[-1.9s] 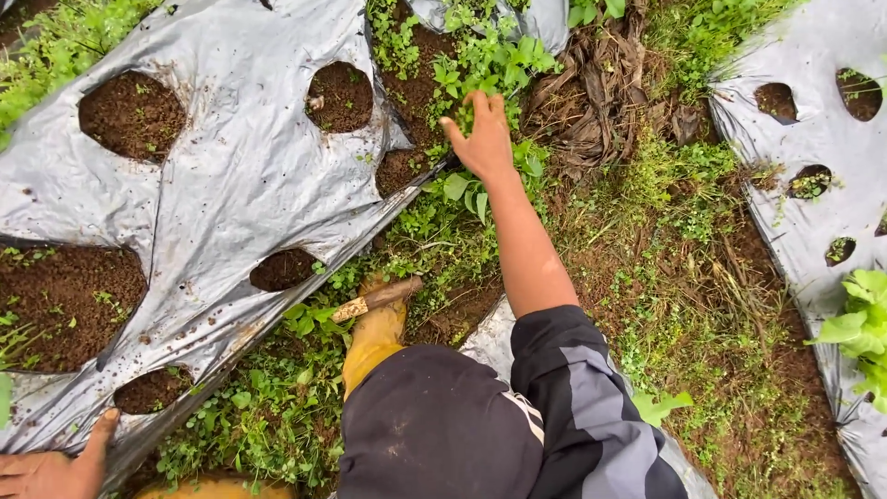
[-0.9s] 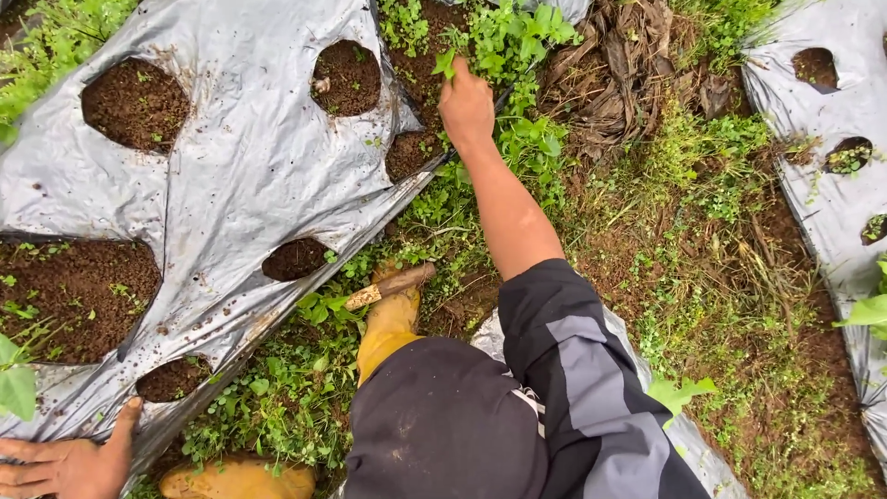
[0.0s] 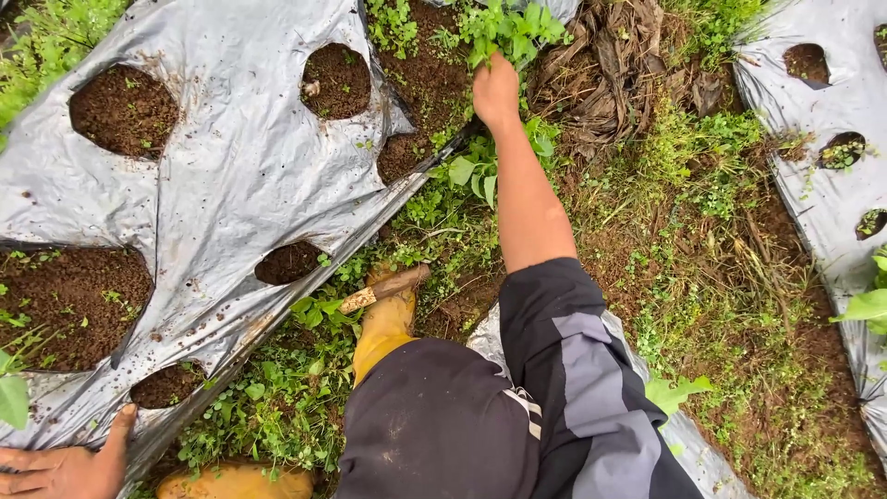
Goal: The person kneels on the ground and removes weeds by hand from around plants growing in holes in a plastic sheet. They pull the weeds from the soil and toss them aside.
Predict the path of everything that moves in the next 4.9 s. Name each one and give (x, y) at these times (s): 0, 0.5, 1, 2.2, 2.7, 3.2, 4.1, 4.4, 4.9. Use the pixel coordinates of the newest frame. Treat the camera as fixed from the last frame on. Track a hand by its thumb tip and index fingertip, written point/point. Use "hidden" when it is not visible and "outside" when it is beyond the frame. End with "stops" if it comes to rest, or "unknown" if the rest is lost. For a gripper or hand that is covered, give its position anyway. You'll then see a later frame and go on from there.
bunch of small-leaved weeds: (392, 28) (392, 28) (392, 28) (379, 43) (368, 39) (357, 34) (432, 92) (454, 109) (414, 74)
left hand: (128, 407)/outside (122, 406)/(2, 464) (122, 405)/(1, 462) (123, 405)/(8, 467) stops
right hand: (488, 76)/(481, 69) (437, 142)/(451, 117) (363, 13)/outside (406, 65)/(393, 58) (348, 32)/outside (395, 61)/(383, 57) (430, 116)/(415, 101) (465, 109)/(452, 100) (380, 64)/(389, 25)

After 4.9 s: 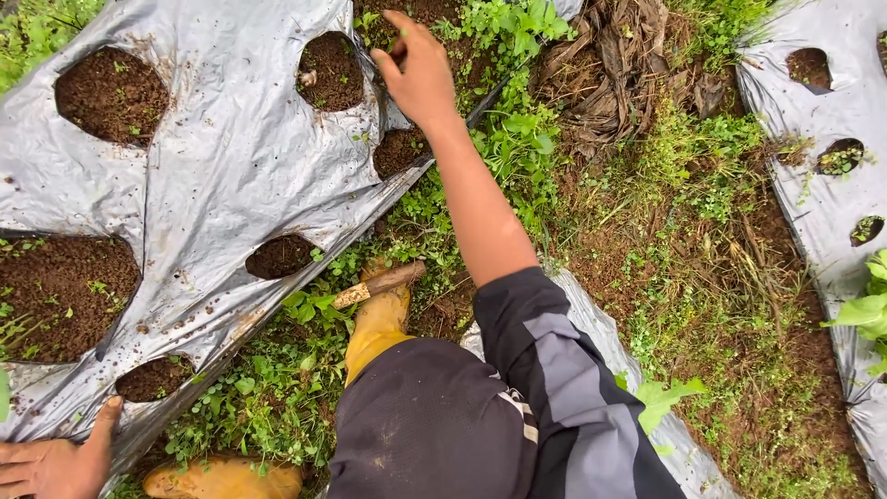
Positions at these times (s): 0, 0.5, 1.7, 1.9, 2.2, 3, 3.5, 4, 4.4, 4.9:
bunch of small-leaved weeds: (416, 65) (371, 24) (387, 58) (389, 55) (415, 49) (388, 64) (408, 65) (400, 60) (426, 51) (369, 27)
left hand: (110, 397)/outside (110, 397)/outside (108, 394)/(32, 453) (109, 395)/(24, 455) (110, 395)/(44, 451) (111, 399)/(2, 454) (111, 400)/(2, 454) (111, 399)/(6, 453) (110, 397)/(23, 456) (112, 399)/(14, 454)
right hand: (379, 53)/(389, 13) (360, 43)/(375, 22) (373, 65)/(381, 51) (384, 65)/(382, 69) (401, 60)/(400, 61) (386, 77)/(388, 65) (403, 75)/(400, 80) (392, 71)/(390, 76) (416, 63)/(415, 73) (360, 41)/(372, 38)

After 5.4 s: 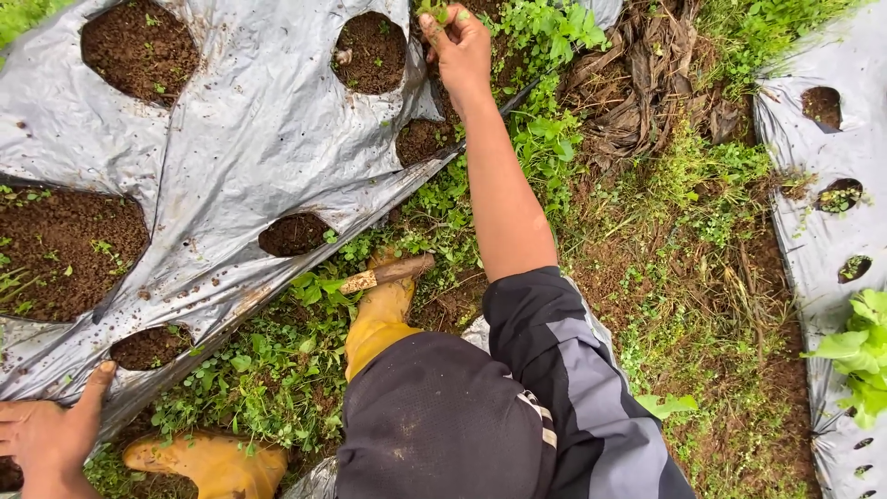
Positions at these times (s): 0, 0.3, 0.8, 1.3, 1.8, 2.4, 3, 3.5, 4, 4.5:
right hand: (423, 20)/(428, 25) outside/(430, 7) (425, 12)/(423, 19) outside outside (497, 125)/(510, 122) (498, 29)/(489, 63) (507, 3)/(544, 17) (516, 47)/(500, 68) (501, 22)/(515, 28)

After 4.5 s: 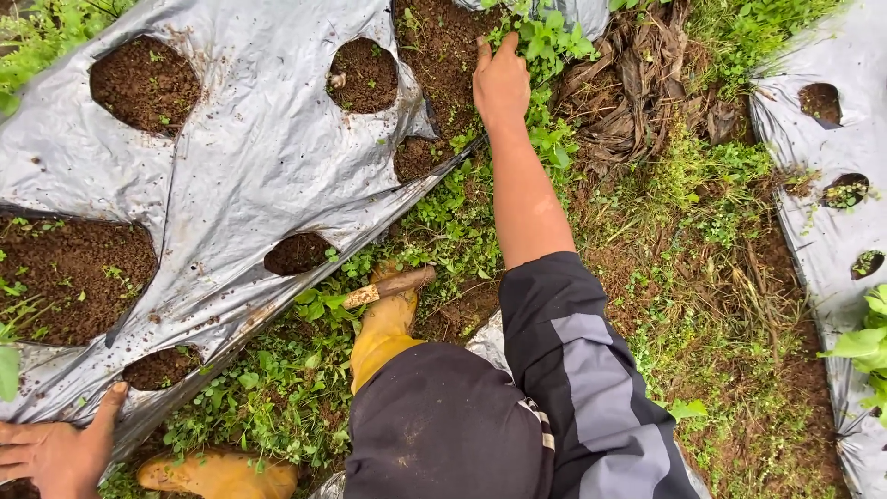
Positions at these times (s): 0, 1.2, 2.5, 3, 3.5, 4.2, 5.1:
broad-leaved weed clump: (554, 39) (559, 31) (521, 50) (529, 35) (518, 49) (505, 80) (498, 111)
left hand: (118, 384)/(0, 436) (121, 381)/(27, 431) (118, 379)/(68, 436) (119, 379)/(96, 445) (119, 381)/(68, 436) (121, 379)/(69, 442) (121, 378)/(82, 438)
right hand: (488, 43)/(502, 47) (523, 89)/(553, 53) (514, 91)/(509, 90) (514, 65)/(552, 27) (529, 71)/(512, 58) (516, 100)/(505, 97) (489, 134)/(487, 125)

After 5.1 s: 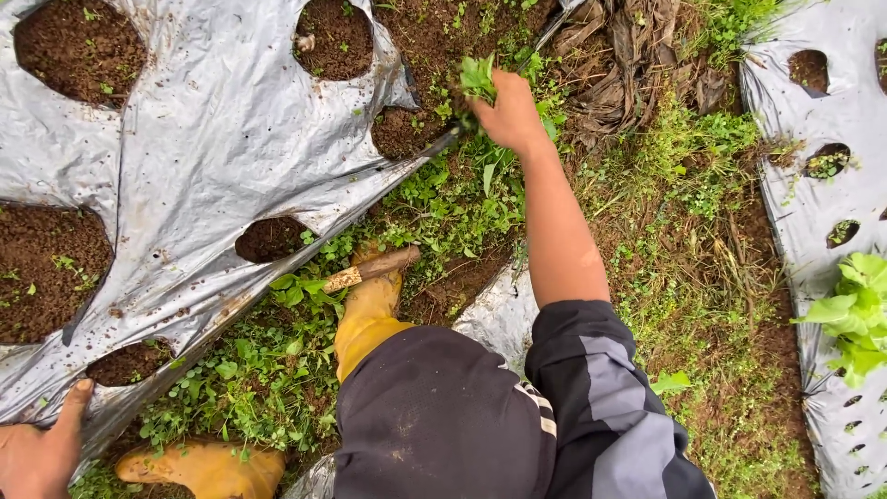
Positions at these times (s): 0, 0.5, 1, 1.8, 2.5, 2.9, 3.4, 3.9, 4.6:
left hand: (80, 375)/(43, 439) (81, 372)/(20, 432) (82, 372)/(26, 429) (77, 374)/(49, 445) (79, 374)/(30, 429) (77, 374)/(21, 429) (83, 375)/(16, 428) (80, 374)/(9, 429) outside
right hand: (470, 106)/(468, 96) (457, 118)/(478, 97) (443, 108)/(443, 100) (486, 73)/(523, 21) (519, 64)/(508, 66) (491, 64)/(513, 40) (532, 41)/(523, 60) (521, 57)/(524, 62) (440, 218)/(439, 213)

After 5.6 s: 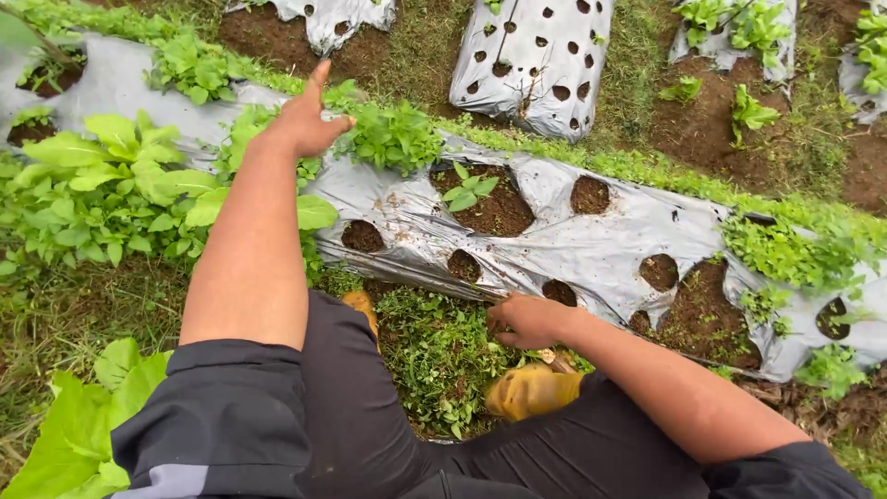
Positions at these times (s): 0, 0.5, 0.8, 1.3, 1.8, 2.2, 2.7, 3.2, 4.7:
left hand: (353, 121)/(326, 70) (355, 191)/(348, 183) (379, 200)/(371, 179) (387, 203)/(365, 182) (389, 181)/(366, 158) stops
right hand: (495, 333)/(492, 325) (430, 260)/(426, 252) (407, 203)/(413, 189) (427, 156)/(431, 154) (424, 152)/(435, 133) (430, 152)/(441, 138) (433, 136)/(426, 140) (425, 161)/(436, 136) (394, 153)/(404, 137)

